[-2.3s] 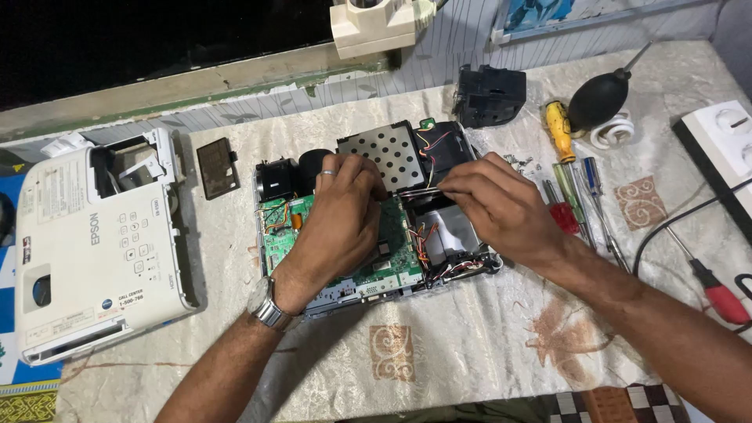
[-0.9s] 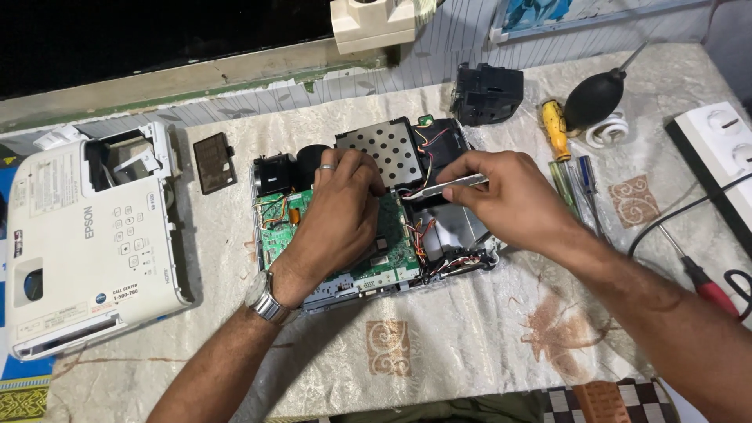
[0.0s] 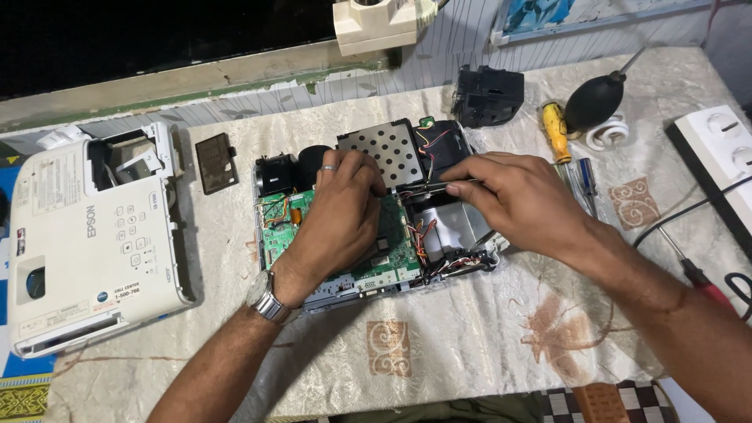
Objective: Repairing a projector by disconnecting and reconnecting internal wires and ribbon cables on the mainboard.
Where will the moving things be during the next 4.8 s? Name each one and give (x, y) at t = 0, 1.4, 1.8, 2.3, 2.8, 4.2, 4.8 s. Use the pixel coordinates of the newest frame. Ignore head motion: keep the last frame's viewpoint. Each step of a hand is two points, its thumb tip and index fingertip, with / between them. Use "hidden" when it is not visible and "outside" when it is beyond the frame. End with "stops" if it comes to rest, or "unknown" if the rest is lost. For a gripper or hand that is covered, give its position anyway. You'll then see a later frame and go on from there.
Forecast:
metal tweezers: (437, 186) (425, 181) (425, 180) (427, 177) (415, 176) (422, 177) (413, 179)
right hand: (454, 193)/(445, 188) (437, 175)/(439, 175) (436, 169)/(442, 176) (441, 168)/(459, 184) (428, 168)/(449, 180) (425, 162)/(447, 178) (420, 175)/(431, 180)

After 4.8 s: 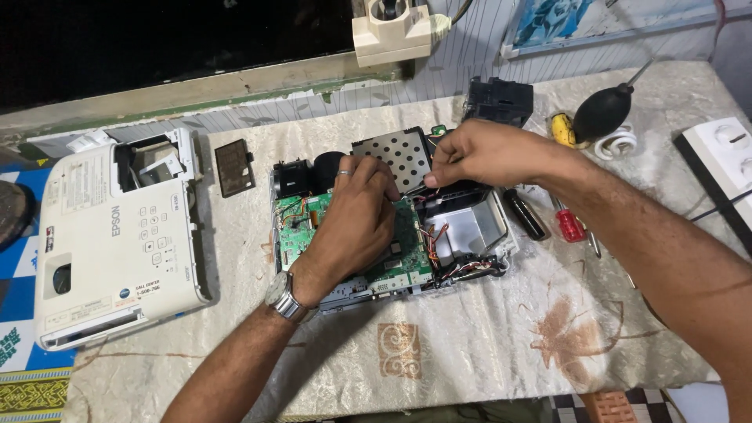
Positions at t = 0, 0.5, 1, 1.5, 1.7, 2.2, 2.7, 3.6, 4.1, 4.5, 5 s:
metal tweezers: (428, 183) (440, 180) (441, 176) (442, 175) (465, 150) (421, 178) (417, 186) (426, 168) (422, 173) stops
right hand: (434, 180)/(445, 185) (435, 192)/(438, 183) (438, 183)/(439, 174) (451, 184)/(454, 176) (465, 184)/(466, 167) (418, 205)/(414, 192) (423, 204)/(425, 189) (425, 190)/(426, 187) (427, 197)/(429, 186) (423, 201)/(425, 184) (421, 197)/(419, 191)

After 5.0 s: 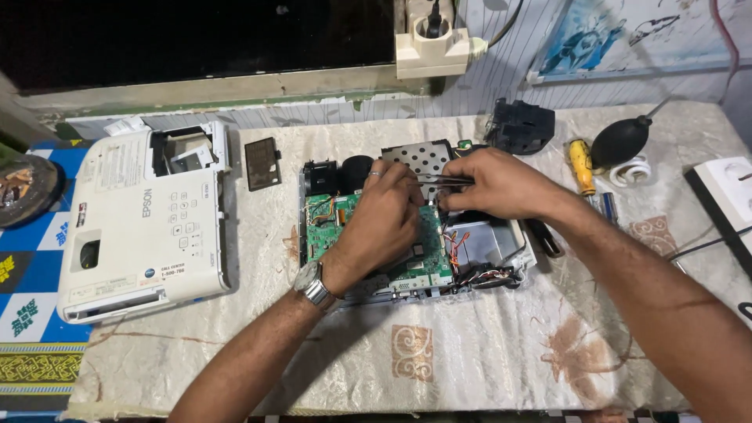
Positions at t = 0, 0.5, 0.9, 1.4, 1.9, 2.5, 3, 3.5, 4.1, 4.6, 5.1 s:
metal tweezers: (447, 180) (443, 180) (445, 180) (449, 177) (446, 181) (454, 174) (451, 189) (453, 192) (445, 194) (458, 190) (441, 174)
right hand: (447, 205)/(444, 199) (439, 203)/(443, 186) (447, 199)/(447, 194) (452, 196)/(451, 195) (442, 200)/(459, 207) (445, 191)/(457, 203) (452, 200)/(460, 201) (448, 214)/(450, 210) (451, 213)/(438, 188) (454, 203)/(449, 205) (431, 192)/(441, 208)

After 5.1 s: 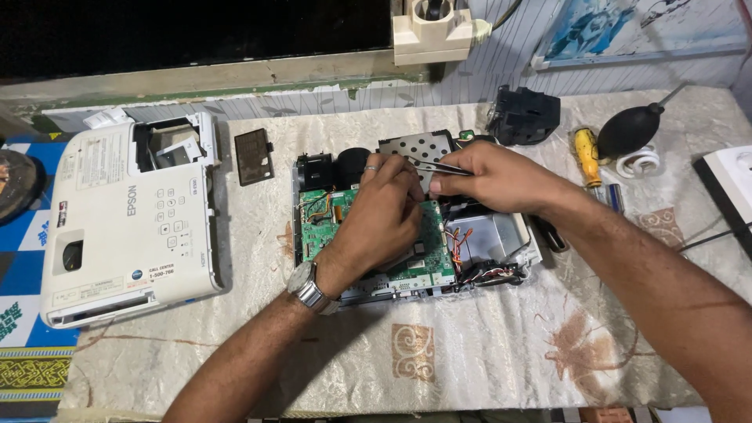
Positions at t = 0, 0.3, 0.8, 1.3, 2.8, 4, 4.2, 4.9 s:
metal tweezers: (442, 168) (446, 172) (449, 180) (443, 180) (451, 185) (450, 189) (454, 197) (475, 156)
right hand: (431, 187)/(442, 203) (439, 189)/(434, 186) (447, 195)/(445, 201) (453, 198)/(454, 201) (452, 197)/(444, 188) (455, 201)/(456, 191) (458, 207)/(457, 207) (461, 171)/(462, 174)

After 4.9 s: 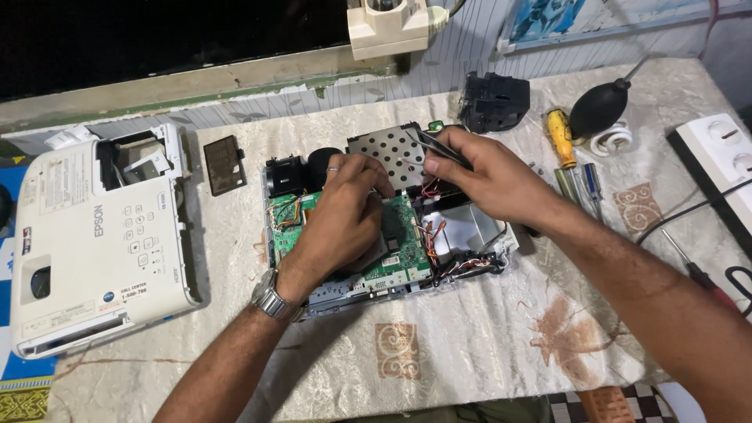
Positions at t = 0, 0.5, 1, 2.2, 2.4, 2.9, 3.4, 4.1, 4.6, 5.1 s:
metal tweezers: (438, 148) (460, 134) (438, 146) (457, 195) (449, 182) (442, 183) (439, 182) (445, 180) (444, 182) (443, 187)
thin red and black wire with connector: (429, 188) (429, 188) (429, 188) (429, 188) (429, 188) (414, 178) (411, 168) stops
left hand: (373, 201)/(388, 201) (387, 192)/(389, 186) (371, 188)/(390, 176) (349, 202)/(382, 176) (331, 186)/(368, 169) (361, 196)/(374, 196) (384, 204)/(388, 204) (378, 203)/(382, 204) stops
right hand: (425, 165)/(427, 168) (451, 145)/(459, 146) (420, 168)/(421, 166) (457, 204)/(448, 191) (452, 196)/(446, 176) (444, 193)/(439, 185) (433, 191)/(431, 188) (450, 182)/(445, 180) (449, 188)/(443, 180) (439, 192)/(438, 189)

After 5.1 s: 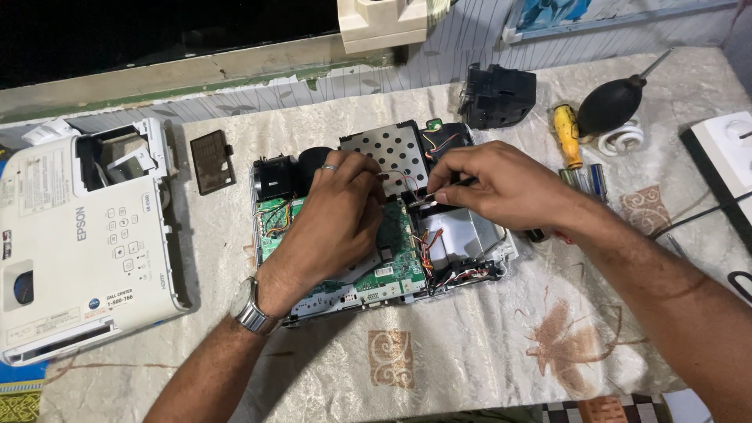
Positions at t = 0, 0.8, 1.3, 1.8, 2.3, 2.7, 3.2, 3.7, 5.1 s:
metal tweezers: (439, 193) (459, 188) (458, 192) (459, 195) (463, 175) (456, 158) (431, 175) (422, 157) (403, 168)
thin red and black wire with connector: (408, 180) (405, 179) (406, 178) (412, 188) (426, 183) (423, 179) (396, 194) (396, 190) (384, 198)
left hand: (370, 207)/(377, 207) (373, 210)/(376, 206) (390, 210)/(398, 202) (394, 179)/(394, 171) (400, 174)/(409, 170) (391, 177)/(408, 158) (371, 214)/(370, 202) (377, 188)/(367, 192) (359, 193)/(356, 194)
right hand: (435, 198)/(434, 195) (455, 187)/(447, 184) (456, 191)/(450, 186) (468, 201)/(460, 188) (476, 179)/(467, 164) (472, 155)/(460, 164) (420, 177)/(429, 177) (401, 182)/(409, 171) (390, 205)/(386, 194)

